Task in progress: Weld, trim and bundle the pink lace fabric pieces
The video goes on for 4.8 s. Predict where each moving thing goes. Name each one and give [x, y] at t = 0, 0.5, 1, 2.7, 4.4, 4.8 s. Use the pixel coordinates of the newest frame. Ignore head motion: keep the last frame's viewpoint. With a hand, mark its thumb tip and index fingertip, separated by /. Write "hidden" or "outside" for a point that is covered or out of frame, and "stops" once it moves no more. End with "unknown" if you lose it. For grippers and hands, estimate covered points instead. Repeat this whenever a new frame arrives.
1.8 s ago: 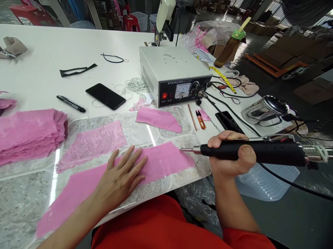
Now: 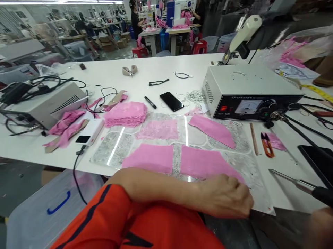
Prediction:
pink fabric panel: [150, 158] [150, 158] [151, 162] [116, 98] hidden hidden
pink fabric panel: [207, 164] [201, 155] [151, 159] [113, 97] hidden hidden
bunch of pink lace pieces: hidden hidden hidden hidden [107, 137] [141, 156]
tied cardboard and pink fabric bundle: hidden hidden hidden hidden [111, 125] [147, 143]
white tie string: hidden hidden hidden hidden [113, 134] [145, 157]
left hand: [241, 196]/[235, 196] [237, 171]/[236, 170] [132, 154]/[133, 157] [93, 94]/[97, 96] [109, 130]/[119, 125] [146, 155]/[155, 144]

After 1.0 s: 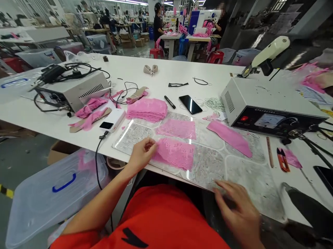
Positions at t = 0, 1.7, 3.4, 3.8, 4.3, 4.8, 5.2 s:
pink fabric panel: [172, 155] [148, 90] hidden hidden hidden hidden hidden
pink fabric panel: [175, 151] [147, 88] hidden hidden hidden hidden hidden
bunch of pink lace pieces: hidden hidden [137, 124] [167, 146] [174, 145] [179, 154] [177, 152]
tied cardboard and pink fabric bundle: hidden hidden [142, 113] [174, 136] [178, 139] [184, 148] [184, 146]
white tie string: hidden hidden [142, 122] [171, 148] hidden hidden hidden
left hand: [157, 144]/[156, 147] [126, 83]/[129, 86] [142, 118]/[148, 115] [175, 146]/[180, 138] [174, 151]/[181, 135] [170, 158]/[185, 153] [169, 155]/[186, 151]
right hand: [217, 190]/[216, 182] [160, 85]/[163, 88] [181, 141]/[179, 140] [185, 134]/[183, 128] [202, 142]/[198, 139] [199, 141]/[192, 145] [198, 137]/[193, 146]

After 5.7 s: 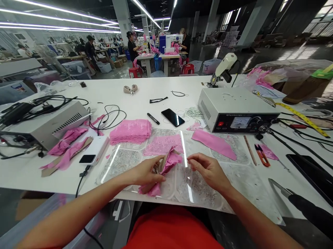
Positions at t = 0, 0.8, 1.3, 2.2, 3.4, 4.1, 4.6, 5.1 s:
bunch of pink lace pieces: [160, 173] [163, 169] [162, 165] [139, 157] [154, 171] [152, 171] [150, 175] [152, 172]
tied cardboard and pink fabric bundle: [164, 165] [161, 172] [161, 158] [135, 149] [148, 168] [158, 172] [162, 172] [165, 167]
white tie string: hidden [163, 170] [163, 170] [152, 177] [161, 163] hidden hidden hidden
left hand: [165, 180]/[169, 159] [173, 159]/[171, 162] [167, 149]/[168, 154] [137, 147]/[140, 146] [155, 155]/[159, 157] [157, 152]/[161, 155] [155, 158]/[159, 158] [155, 165]/[156, 159]
right hand: [188, 161]/[185, 162] [171, 167]/[169, 169] [171, 176]/[174, 181] [162, 186]/[161, 191] [164, 169]/[164, 167] [154, 169]/[158, 168] [158, 168]/[160, 172] [161, 164]/[162, 165]

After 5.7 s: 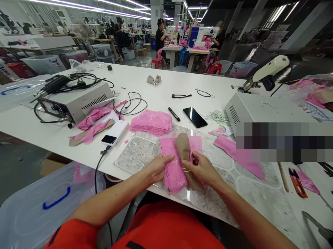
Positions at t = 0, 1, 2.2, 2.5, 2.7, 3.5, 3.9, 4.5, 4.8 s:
single pink lace piece: [195, 145] [187, 143] [247, 173] [246, 174] [234, 166] [240, 196] [240, 196] [233, 198] [233, 198]
bunch of pink lace pieces: [173, 167] [137, 157] [154, 153] [175, 150] [168, 151] [169, 153] [169, 153] [165, 155] [164, 157]
tied cardboard and pink fabric bundle: [187, 162] [148, 152] [169, 158] [175, 164] [175, 163] [175, 158] [175, 158] [175, 158] [174, 163]
left hand: [176, 157]/[179, 154] [144, 147]/[145, 142] [172, 148]/[169, 139] [188, 156]/[187, 146] [210, 174]/[203, 166] [219, 199]/[216, 199] [224, 201]/[221, 199] [168, 156]/[162, 146] [160, 153]/[157, 145]
right hand: [182, 161]/[188, 163] [164, 151]/[161, 146] [274, 168]/[270, 168] [264, 151]/[257, 151] [261, 144]/[253, 145] [278, 215]/[275, 218] [265, 208]/[259, 198] [210, 172]/[204, 169] [184, 157]/[184, 153]

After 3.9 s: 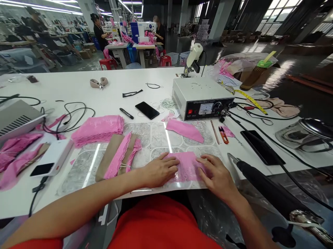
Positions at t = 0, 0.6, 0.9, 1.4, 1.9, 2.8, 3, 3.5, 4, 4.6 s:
bunch of pink lace pieces: [117, 157] [117, 162] [117, 164] [117, 163] [112, 165] [118, 161] [119, 162] [118, 160] [118, 161] [120, 165]
tied cardboard and pink fabric bundle: [130, 156] [130, 156] [129, 165] [127, 165] [125, 164] [135, 165] [137, 158] [142, 142] [136, 130] [136, 130]
left hand: [175, 177]/[174, 176] [119, 162]/[114, 153] [111, 162]/[108, 154] [125, 161]/[118, 156] [107, 158]/[110, 156] [113, 174]/[113, 163] [111, 172]/[111, 162] [114, 170]/[110, 157] [112, 164]/[112, 152] [114, 165]/[114, 159]
right hand: [202, 167]/[198, 162] [158, 159]/[156, 158] [138, 155]/[138, 151] [129, 155]/[135, 144] [131, 151]/[132, 142] [141, 148]/[135, 152] [144, 143]/[140, 145] [148, 130]/[143, 132] [133, 156]/[129, 158] [134, 160]/[130, 164]

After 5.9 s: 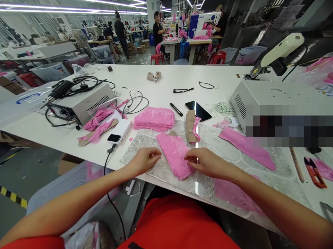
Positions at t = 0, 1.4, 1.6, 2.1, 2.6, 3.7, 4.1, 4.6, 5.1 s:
bunch of pink lace pieces: [175, 155] [182, 147] [184, 149] [184, 151] [184, 152] [180, 154] [178, 152] [174, 150] [180, 151]
left hand: [160, 156]/[162, 156] [163, 146]/[163, 143] [162, 144]/[161, 145] [165, 146]/[165, 146] [165, 144]/[165, 147] [173, 144]/[176, 137] [162, 141]/[166, 141] [153, 140]/[162, 140] [162, 147]/[169, 145]
right hand: [190, 162]/[185, 162] [207, 154]/[200, 150] [208, 151]/[201, 149] [200, 149]/[196, 144] [201, 145]/[199, 144] [177, 140]/[177, 145] [194, 153]/[191, 150] [195, 157]/[189, 157] [195, 141]/[196, 146]

